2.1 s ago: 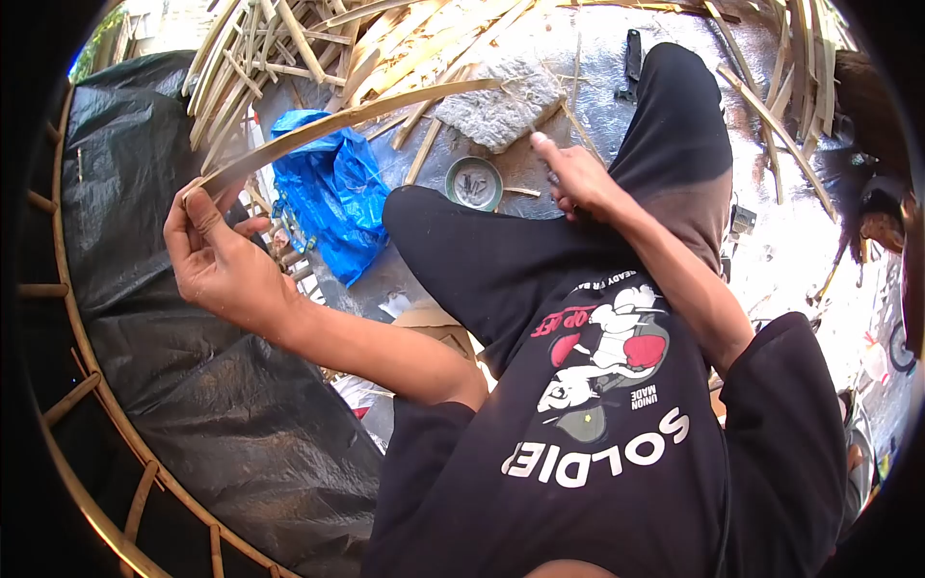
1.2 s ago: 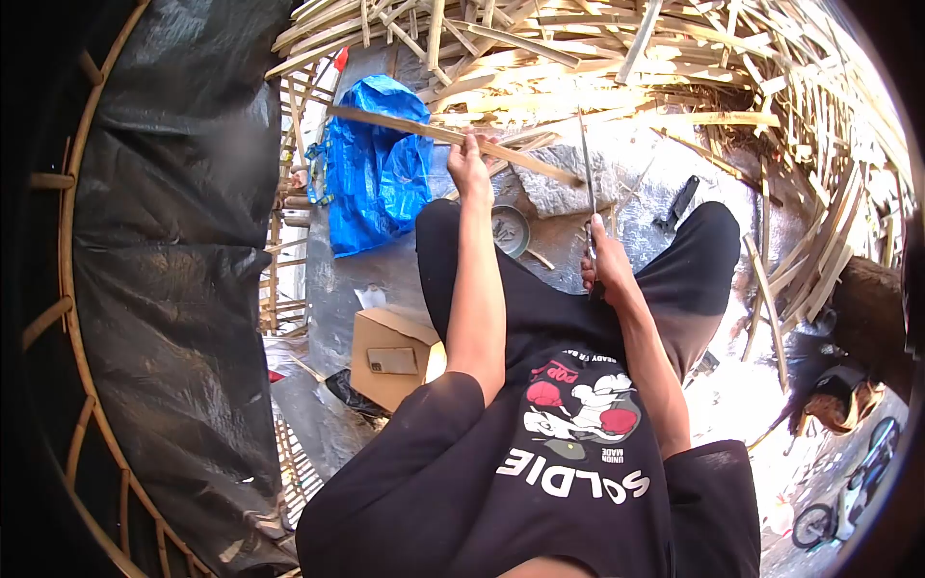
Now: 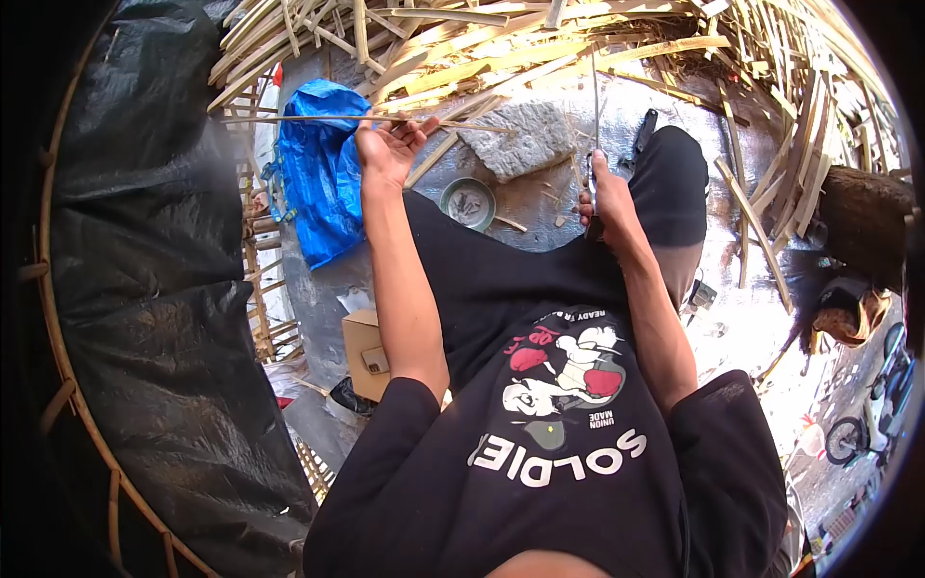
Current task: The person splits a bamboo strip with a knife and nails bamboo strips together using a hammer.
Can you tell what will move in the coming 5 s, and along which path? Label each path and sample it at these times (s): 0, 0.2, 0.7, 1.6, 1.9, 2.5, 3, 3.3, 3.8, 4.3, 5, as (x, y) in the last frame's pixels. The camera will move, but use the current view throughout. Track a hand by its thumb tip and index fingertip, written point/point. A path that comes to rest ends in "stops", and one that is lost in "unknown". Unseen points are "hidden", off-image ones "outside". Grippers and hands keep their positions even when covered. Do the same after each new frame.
flat bamboo strip: (369, 118) (365, 123) (383, 110) (404, 111) (406, 116) (410, 121) (413, 117) (408, 116) (406, 114) (401, 109) (422, 105)
long-bladed knife: (597, 142) (576, 148) (571, 152) (521, 136) (506, 133) (554, 155) (541, 151) (538, 135) (534, 134) (521, 137) (515, 168)
left hand: (364, 111)/(406, 114) (328, 118)/(387, 105) (288, 102)/(357, 100) (311, 127)/(389, 119) (314, 133)/(394, 124) (309, 132)/(386, 130) (289, 136)/(377, 114) (339, 75)/(372, 112) (346, 76)/(368, 106) (361, 73)/(381, 105) (360, 64)/(372, 96)
right hand: (595, 153)/(585, 185) (582, 164)/(574, 197) (575, 168)/(570, 206) (550, 167)/(564, 223) (530, 166)/(557, 226) (554, 166)/(573, 213) (555, 172)/(569, 220) (552, 148)/(556, 210) (544, 145)/(546, 206) (534, 149)/(539, 213) (531, 196)/(539, 254)

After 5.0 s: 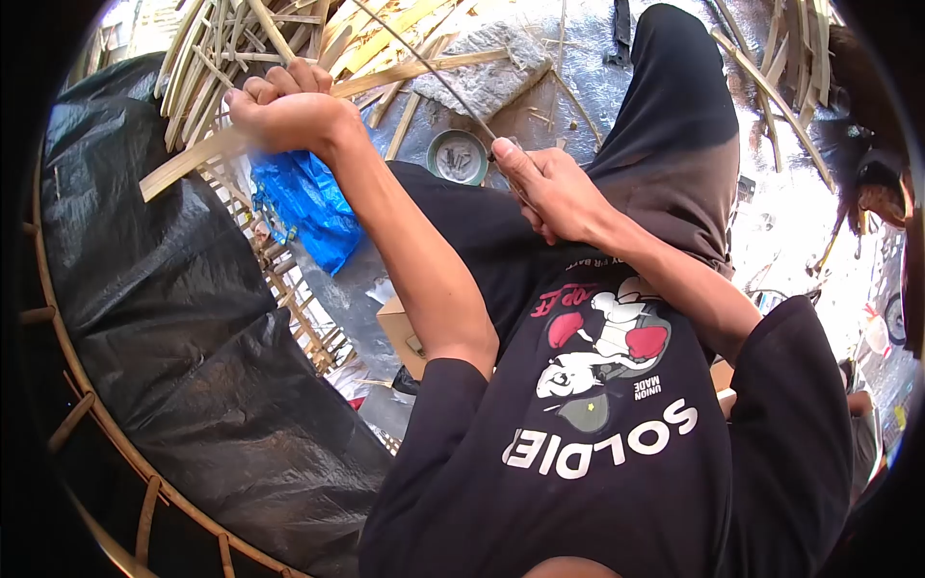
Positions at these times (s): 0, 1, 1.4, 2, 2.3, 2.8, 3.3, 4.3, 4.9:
flat bamboo strip: (327, 92) (333, 104) (347, 119) (348, 136) (346, 134) (342, 128) (328, 141) (305, 140) (315, 143)
long-bladed knife: (470, 113) (499, 115) (497, 105) (483, 98) (470, 96) (480, 84) (520, 82) (489, 61) (448, 64)
left hand: (236, 92)/(267, 113) (240, 109)/(264, 135) (232, 138)/(279, 155) (230, 190)/(287, 198) (239, 166)/(293, 189) (249, 133)/(299, 166) (241, 145)/(290, 172) (252, 125)/(289, 147) (258, 137)/(297, 137)
right hand: (500, 139)/(537, 204) (520, 142)/(547, 201) (514, 125)/(549, 176) (506, 124)/(554, 172) (513, 127)/(558, 164) (501, 116)/(544, 162) (529, 88)/(541, 133) (536, 101)/(561, 161) (506, 115)/(538, 172)

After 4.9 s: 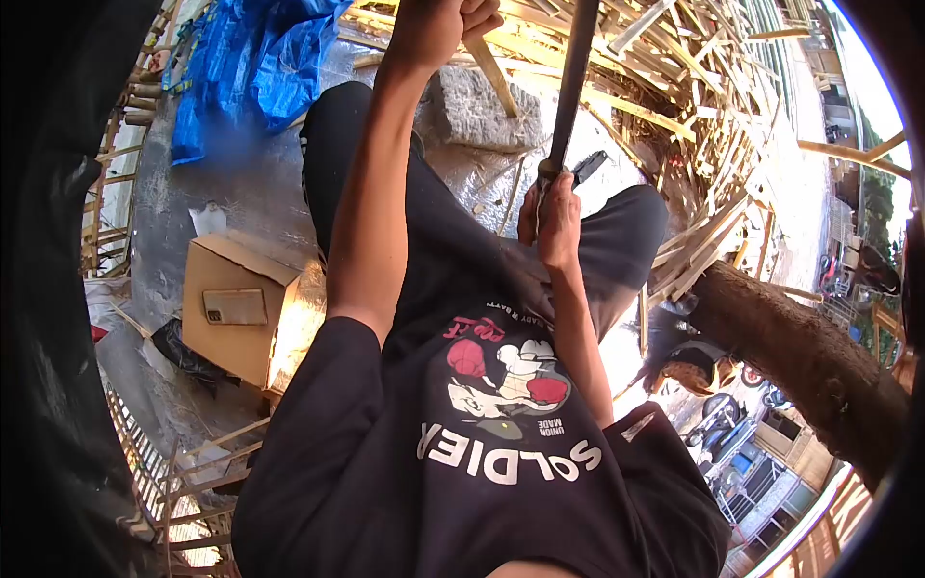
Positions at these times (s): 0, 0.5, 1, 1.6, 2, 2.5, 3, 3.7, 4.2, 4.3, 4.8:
flat bamboo strip: (465, 32) (468, 48) (471, 64) (399, 63) (396, 74) (394, 74) (368, 83) (381, 83) (365, 86) stops
long-bladed knife: (568, 108) (536, 128) (511, 145) (498, 130) (507, 120) (507, 125) (475, 131) (486, 122) (496, 107) (491, 126) (496, 116)

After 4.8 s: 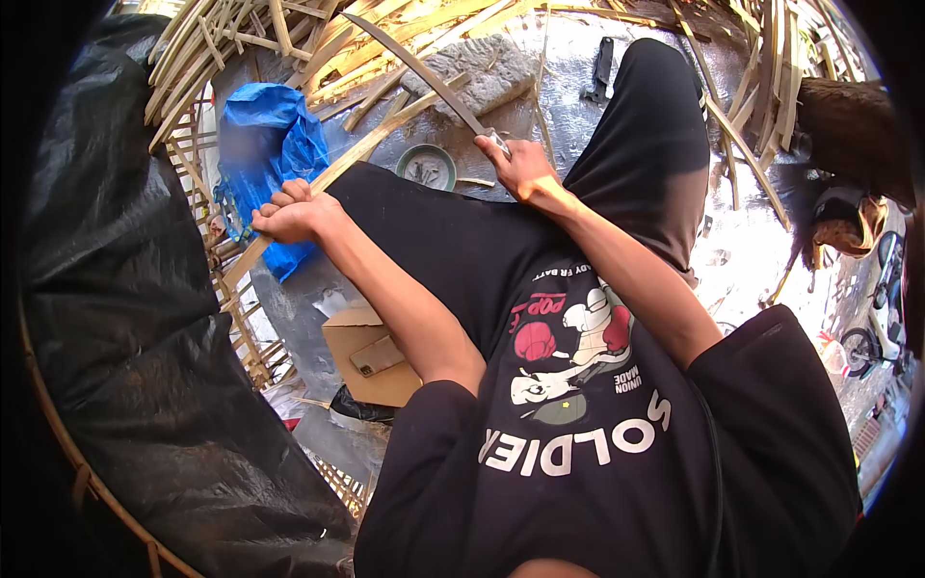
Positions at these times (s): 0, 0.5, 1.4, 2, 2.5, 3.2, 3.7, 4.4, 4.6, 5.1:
flat bamboo strip: (335, 171) (341, 169) (331, 176) (319, 105) (321, 112) (321, 86) (327, 80) (325, 96) (319, 82) (322, 69)
long-bladed knife: (451, 98) (465, 112) (436, 109) (491, 53) (457, 81) (470, 82) (441, 86) (439, 95) (422, 91) (449, 82)
left hand: (253, 210)/(278, 226) (256, 214)/(279, 226) (241, 227)/(274, 226) (201, 152)/(264, 134) (207, 147)/(270, 137) (190, 101)/(247, 75) (190, 99)/(253, 73) (198, 122)/(256, 103) (193, 104)/(247, 84) (195, 76)/(253, 66)
right hand: (480, 143)/(499, 164) (484, 158)/(496, 158) (467, 146)/(497, 175) (505, 75)/(511, 131) (479, 111)/(506, 161) (484, 109)/(499, 165) (468, 115)/(487, 162) (461, 126)/(481, 170) (455, 131)/(479, 170) (468, 120)/(483, 165)

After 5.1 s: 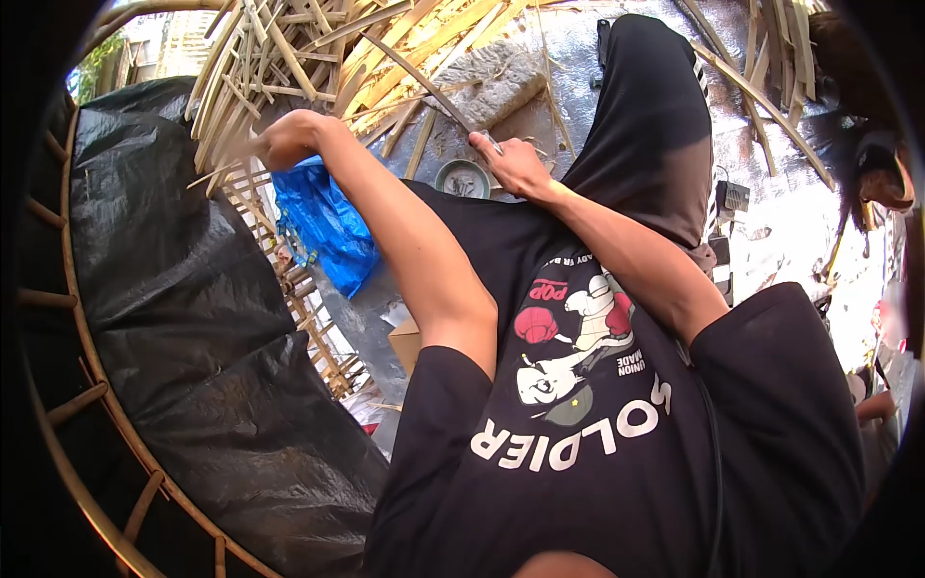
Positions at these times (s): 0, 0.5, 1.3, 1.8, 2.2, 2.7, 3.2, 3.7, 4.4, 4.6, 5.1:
flat bamboo strip: (332, 121) (328, 117) (339, 110) (341, 121) (348, 145) (321, 166) (319, 166) (304, 144) (273, 212) (313, 190) (268, 228)
long-bladed knife: (449, 105) (440, 112) (471, 95) (432, 110) (445, 109) (442, 105) (512, 56) (535, 84) (529, 97) (541, 75) (550, 81)
left hand: (226, 153)/(274, 130) (226, 139)/(279, 125) (223, 136)/(269, 116) (226, 160)/(271, 141) (245, 194)/(291, 160) (239, 243)/(268, 203) (230, 260)/(257, 224) (207, 354)/(227, 305) (193, 350)/(229, 295) (227, 319)/(243, 266) (170, 246)/(201, 229)
right hand: (473, 137)/(500, 174) (467, 140)/(496, 168) (486, 127)/(510, 160) (467, 141)/(491, 170) (472, 142)/(498, 168) (473, 137)/(496, 160) (522, 89)/(532, 137) (527, 102)/(533, 135) (521, 97)/(531, 130) (531, 106)/(546, 137) (540, 143)/(556, 148)

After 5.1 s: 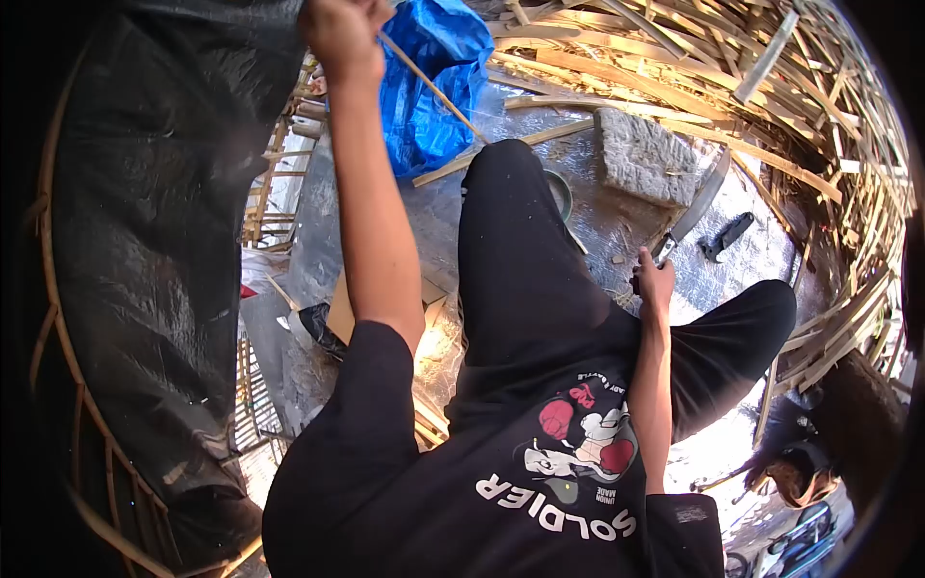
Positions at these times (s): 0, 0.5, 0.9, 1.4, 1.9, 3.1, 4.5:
flat bamboo strip: (419, 75) (525, 72) (504, 147) (491, 150) (454, 131) (615, 136) (716, 170)
long-bladed knife: (691, 217) (687, 226) (684, 232) (682, 229) (709, 237) (689, 223) (689, 223)
flat bamboo strip: (484, 153) (484, 153) (484, 153) (509, 153) (566, 119) (646, 126) (621, 252)
left hand: outside (549, 52)/(536, 79) (512, 149)/(508, 136) (506, 144)/(508, 140) (485, 109)/(481, 111) (616, 124)/(626, 125) (622, 221)/(618, 202)
right hand: (641, 247)/(645, 260) (643, 266)/(657, 274) (641, 271)/(660, 277) (638, 266)/(660, 273) (683, 267)/(674, 279) (636, 157)/(624, 170) (726, 179)/(741, 199)

